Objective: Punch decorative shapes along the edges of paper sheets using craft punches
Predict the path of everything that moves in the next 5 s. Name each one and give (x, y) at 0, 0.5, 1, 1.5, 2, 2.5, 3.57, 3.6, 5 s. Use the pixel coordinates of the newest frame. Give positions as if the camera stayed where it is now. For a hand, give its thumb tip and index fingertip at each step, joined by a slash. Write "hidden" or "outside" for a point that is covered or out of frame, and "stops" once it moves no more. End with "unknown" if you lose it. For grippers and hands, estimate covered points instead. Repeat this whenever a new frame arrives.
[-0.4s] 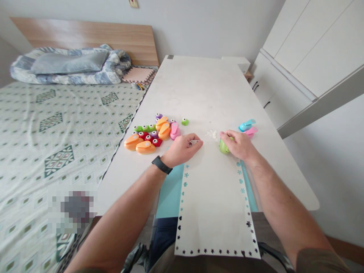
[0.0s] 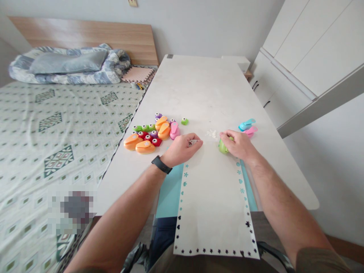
light green craft punch: (224, 146) (224, 146) (223, 147) (223, 148) (223, 148) (224, 148) (231, 137) (231, 137) (236, 131)
right hand: (220, 134)/(226, 144) (221, 134)/(226, 144) (221, 135)/(226, 144) (223, 137)/(223, 144) (223, 138)/(221, 144) (224, 138)/(222, 144) (236, 126)/(231, 132) (236, 125)/(231, 131) (241, 119)/(233, 126)

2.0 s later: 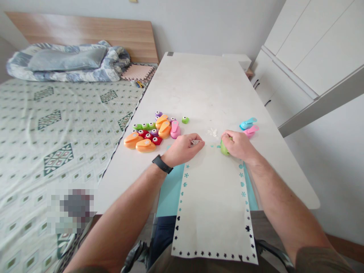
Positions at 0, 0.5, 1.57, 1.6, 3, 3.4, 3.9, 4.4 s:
light green craft punch: (225, 147) (225, 147) (232, 136) (232, 136) (236, 131) (238, 132) (240, 131) (229, 143)
left hand: (205, 142)/(202, 147) (205, 143)/(202, 147) (204, 143)/(201, 147) (204, 143)/(201, 147) (204, 145)/(201, 149) (203, 145)/(201, 149) (206, 156)/(204, 159) (205, 161)/(204, 163)
right hand: (225, 137)/(222, 143) (225, 137)/(223, 143) (237, 125)/(232, 131) (238, 124)/(232, 130) (243, 118)/(234, 125) (244, 119)/(234, 125) (248, 116)/(241, 123) (231, 124)/(227, 134)

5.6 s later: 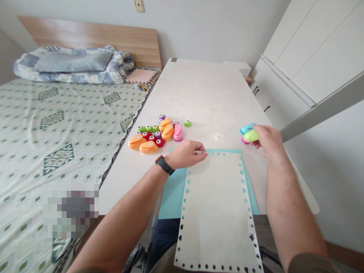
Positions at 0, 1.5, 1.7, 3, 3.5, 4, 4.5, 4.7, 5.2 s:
light green craft punch: (251, 136) (260, 138) stops
pink craft punch: (178, 133) (178, 133) (178, 133) (218, 132) (234, 136) (232, 137) (234, 139) (233, 139) (231, 144)
white paper sheet with punched border: (217, 206) (217, 209) (216, 210) (215, 208) (216, 201) (216, 199) stops
left hand: (206, 155)/(203, 157) (205, 155)/(202, 157) (204, 155)/(202, 157) (202, 151)/(202, 153) (203, 148)/(201, 150) (202, 147)/(200, 149) stops
right hand: (254, 127)/(253, 132) (270, 124)/(272, 122) (232, 124)/(234, 119) (222, 129)/(223, 127) (237, 128)/(233, 131) (234, 137)/(230, 130) (236, 139)/(231, 133) (235, 140)/(231, 133) (230, 142)/(226, 139)

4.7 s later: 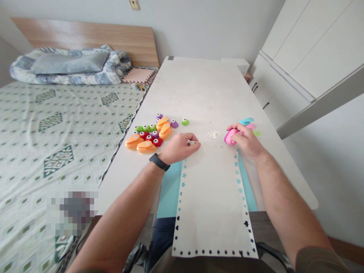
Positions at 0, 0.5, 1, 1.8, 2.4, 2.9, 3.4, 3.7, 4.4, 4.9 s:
pink craft punch: (231, 136) (228, 142) (228, 146) (228, 146) (227, 147) (229, 147) (231, 142) (235, 137) (240, 128) (231, 133)
right hand: (232, 137)/(228, 131) (227, 140)/(223, 137) (223, 135)/(223, 141) (227, 131)/(223, 143) (226, 132)/(223, 144) (228, 130)/(225, 143) (230, 130)/(226, 139) (240, 124)/(233, 131) (251, 118)/(240, 122) (239, 121)/(231, 125)

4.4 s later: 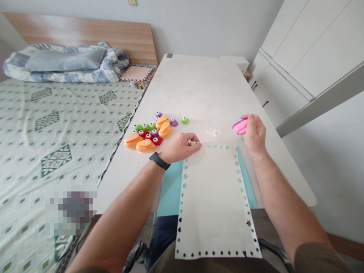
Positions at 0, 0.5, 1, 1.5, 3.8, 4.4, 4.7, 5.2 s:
pink craft punch: (240, 127) (231, 131) (237, 133) (230, 148) (255, 146) (248, 135) (253, 131) (253, 131)
white paper sheet with punched border: (214, 196) (213, 198) (215, 207) (215, 207) (216, 206) (216, 207) (215, 209) (214, 210)
left hand: (200, 146)/(198, 148) (201, 149)/(199, 150) (205, 169)/(204, 169) (204, 173)/(205, 172) (200, 152)/(197, 153) (199, 152)/(197, 153) stops
right hand: (251, 116)/(240, 120) (239, 119)/(231, 123) (245, 116)/(234, 125) (227, 131)/(224, 143) (258, 138)/(265, 138) (245, 135)/(256, 130) (239, 127)/(250, 118) (161, 130)/(169, 129)

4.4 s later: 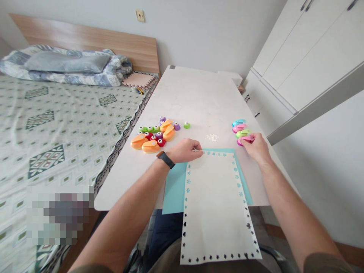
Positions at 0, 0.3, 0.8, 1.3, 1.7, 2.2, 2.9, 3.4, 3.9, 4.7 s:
orange craft punch: (169, 132) (169, 132) (169, 132) (170, 133) (208, 129) (228, 138) (232, 141) (230, 145) stops
white paper sheet with punched border: (217, 202) (216, 203) (215, 205) (214, 204) (213, 200) (214, 195) (213, 189) stops
left hand: (202, 152)/(200, 154) (201, 153)/(199, 155) (199, 153)/(200, 153) (199, 154)/(199, 154) (202, 151)/(200, 154) (203, 148)/(200, 150) (202, 145)/(199, 147) stops
right hand: (241, 140)/(250, 136) (236, 132)/(245, 125) (168, 132)/(174, 132) (169, 129)/(173, 130) (216, 121)/(215, 123) (231, 126)/(226, 131) (235, 131)/(230, 135) (230, 135)/(227, 140) stops

